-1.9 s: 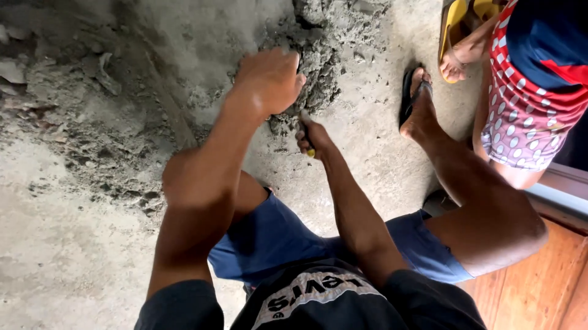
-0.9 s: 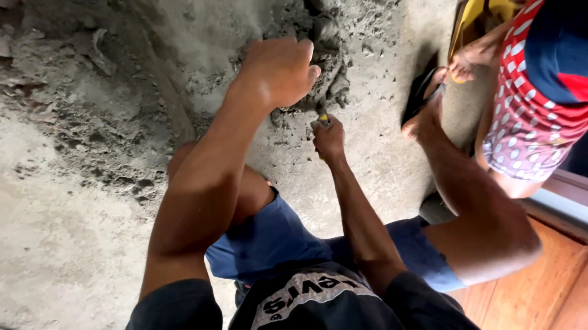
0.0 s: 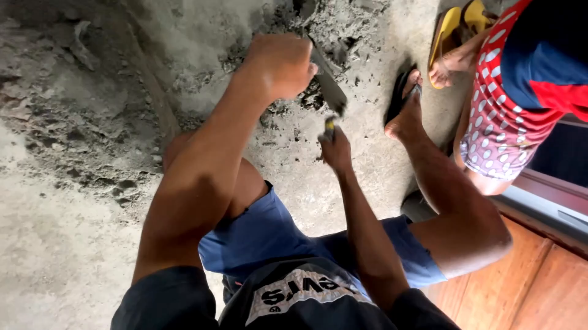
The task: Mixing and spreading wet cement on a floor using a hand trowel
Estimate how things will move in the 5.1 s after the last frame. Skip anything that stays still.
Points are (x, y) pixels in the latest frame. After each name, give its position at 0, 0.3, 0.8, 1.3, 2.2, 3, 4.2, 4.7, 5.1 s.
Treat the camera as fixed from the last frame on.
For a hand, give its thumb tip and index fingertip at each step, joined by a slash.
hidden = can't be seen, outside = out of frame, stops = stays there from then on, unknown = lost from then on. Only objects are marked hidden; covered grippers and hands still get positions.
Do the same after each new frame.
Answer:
pointed hand trowel with yellow and black handle: (334, 101) (322, 155) (337, 78) (323, 88) (341, 77) (325, 83) (341, 69) (367, 56) (334, 68)
left hand: (311, 68)/(296, 82) (309, 69)/(296, 87) (312, 68)/(297, 71) (311, 68)/(297, 77) (304, 76)/(291, 93) (311, 72)/(302, 83) (287, 71)/(285, 86) (277, 85)/(272, 89) (289, 146)/(284, 161)
right hand: (322, 135)/(323, 138) (317, 174)/(316, 176) (332, 99)/(337, 92) (320, 118)/(322, 112) (337, 99)/(340, 101) (325, 117)/(324, 109) (330, 88)/(331, 86) (361, 83)/(366, 89) (344, 90)/(347, 72)

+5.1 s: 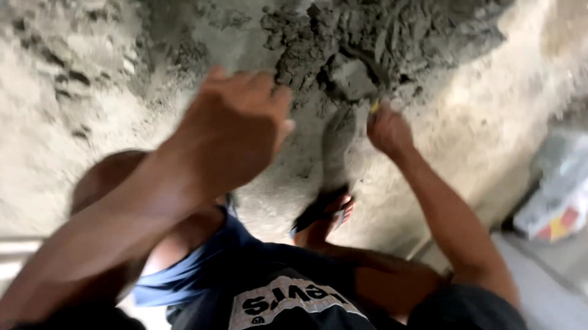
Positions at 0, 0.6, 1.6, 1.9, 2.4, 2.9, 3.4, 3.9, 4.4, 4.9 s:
pointed hand trowel with yellow and black handle: (375, 88) (336, 205) (420, 122) (426, 104) (406, 114) (403, 107) (317, 153) (328, 106) (406, 113) (459, 121)
left hand: (283, 120)/(265, 136) (314, 228)/(308, 200) (306, 293)/(303, 271) (331, 281)/(318, 238) (321, 275)/(303, 260) (313, 267)/(301, 250) (309, 256)/(296, 245) (318, 266)/(309, 251) (306, 267)/(295, 249) (311, 260)/(300, 252)
right hand: (372, 117)/(386, 100) (350, 226)/(347, 226) (406, 139)/(402, 137) (424, 127)/(425, 116) (396, 140)/(396, 140) (400, 134)/(401, 127) (322, 177)/(326, 183) (327, 111)/(331, 112) (402, 131)/(408, 128) (451, 139)/(432, 145)

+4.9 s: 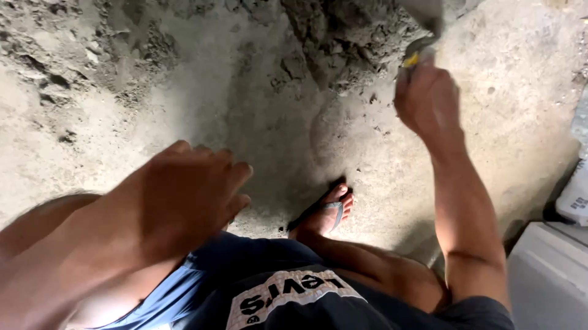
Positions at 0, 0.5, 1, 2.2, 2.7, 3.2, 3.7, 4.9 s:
pointed hand trowel with yellow and black handle: (424, 33) (393, 47) (383, 55) (355, 95) (395, 41) (336, 47) (196, 111) (326, 31)
left hand: (244, 202)/(234, 195) (257, 196)/(247, 199) (255, 196)/(248, 182) (274, 209)/(267, 186) (249, 216)/(242, 192) (333, 136)/(319, 127) (204, 130)/(212, 137) (319, 65)/(307, 50)
right hand: (418, 56)/(403, 75) (392, 77)/(388, 84) (379, 85)/(379, 87) (365, 106)/(356, 114) (387, 71)/(388, 71) (323, 105)/(314, 113) (319, 153)/(312, 141) (344, 158)/(346, 156)

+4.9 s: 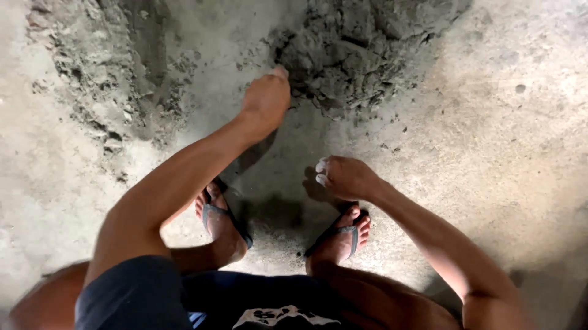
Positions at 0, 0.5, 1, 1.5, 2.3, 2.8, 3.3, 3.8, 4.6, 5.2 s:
pointed hand trowel with yellow and black handle: (287, 62) (283, 84) (284, 99) (292, 134) (300, 138) (328, 81) (342, 95) (333, 69) (362, 65) (381, 123)
left hand: (285, 94)/(274, 82) (272, 118)/(264, 103) (270, 133)/(265, 122) (279, 166)/(269, 143) (173, 256)/(185, 211) (153, 266)/(141, 271) (164, 240)/(179, 201) (167, 239)/(181, 203) (153, 254)/(151, 253) (142, 238)/(161, 205)
right hand: (317, 179)/(324, 176) (319, 188)/(324, 183) (321, 195)/(326, 190) (288, 184)/(289, 197) (315, 158)/(313, 158) (333, 117)/(339, 104) (346, 131)/(345, 119) (351, 102)/(348, 91) (368, 102)/(366, 97) (384, 178)/(382, 178)

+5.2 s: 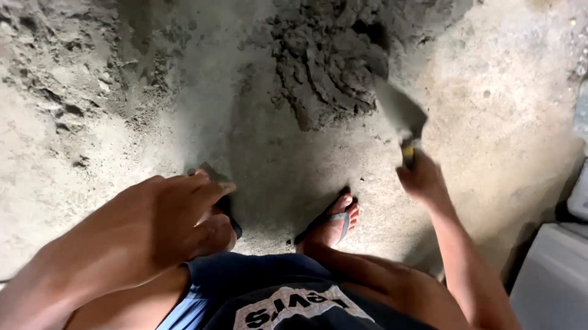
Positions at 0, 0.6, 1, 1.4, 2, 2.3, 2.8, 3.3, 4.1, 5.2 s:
pointed hand trowel with yellow and black handle: (406, 119) (348, 114) (361, 97) (374, 149) (361, 90) (423, 81) (424, 38) (391, 78) (369, 94) (464, 21)
left hand: (230, 228)/(233, 192) (187, 265)/(223, 240) (253, 228)/(248, 204) (257, 203)/(234, 225) (243, 222)/(227, 221) (242, 214)/(254, 170) (239, 218)/(241, 220) (279, 221)/(274, 177) (233, 236)/(235, 212) (229, 219)/(232, 187)
right hand: (406, 170)/(403, 170) (345, 141)/(346, 142) (356, 120)/(365, 113) (363, 175)/(371, 191) (365, 117)/(363, 102) (406, 131)/(404, 129) (413, 66)/(411, 69) (397, 100)/(394, 96) (360, 117)/(358, 120) (472, 55)/(458, 30)

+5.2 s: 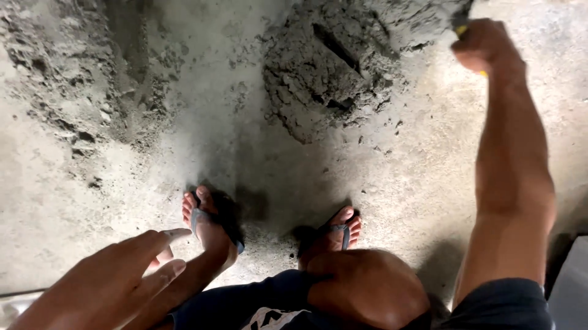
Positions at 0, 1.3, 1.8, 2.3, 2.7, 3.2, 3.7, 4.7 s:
pointed hand trowel with yellow and black handle: (459, 20) (413, 58) (428, 159) (381, 105) (386, 106) (508, 129) (456, 39) (403, 7)
left hand: (185, 248)/(190, 215) (202, 266)/(193, 259) (199, 254)/(203, 219) (202, 252)/(199, 251) (214, 269)/(230, 202) (202, 245)/(214, 232) (186, 233)/(195, 218) (142, 268)/(135, 255)
right hand: (469, 57)/(455, 30) (424, 103)/(423, 108) (421, 190)/(419, 188) (373, 131)/(376, 130) (376, 137)/(375, 141) (496, 150)/(492, 155) (453, 69)/(449, 73) (422, 90)/(432, 60)

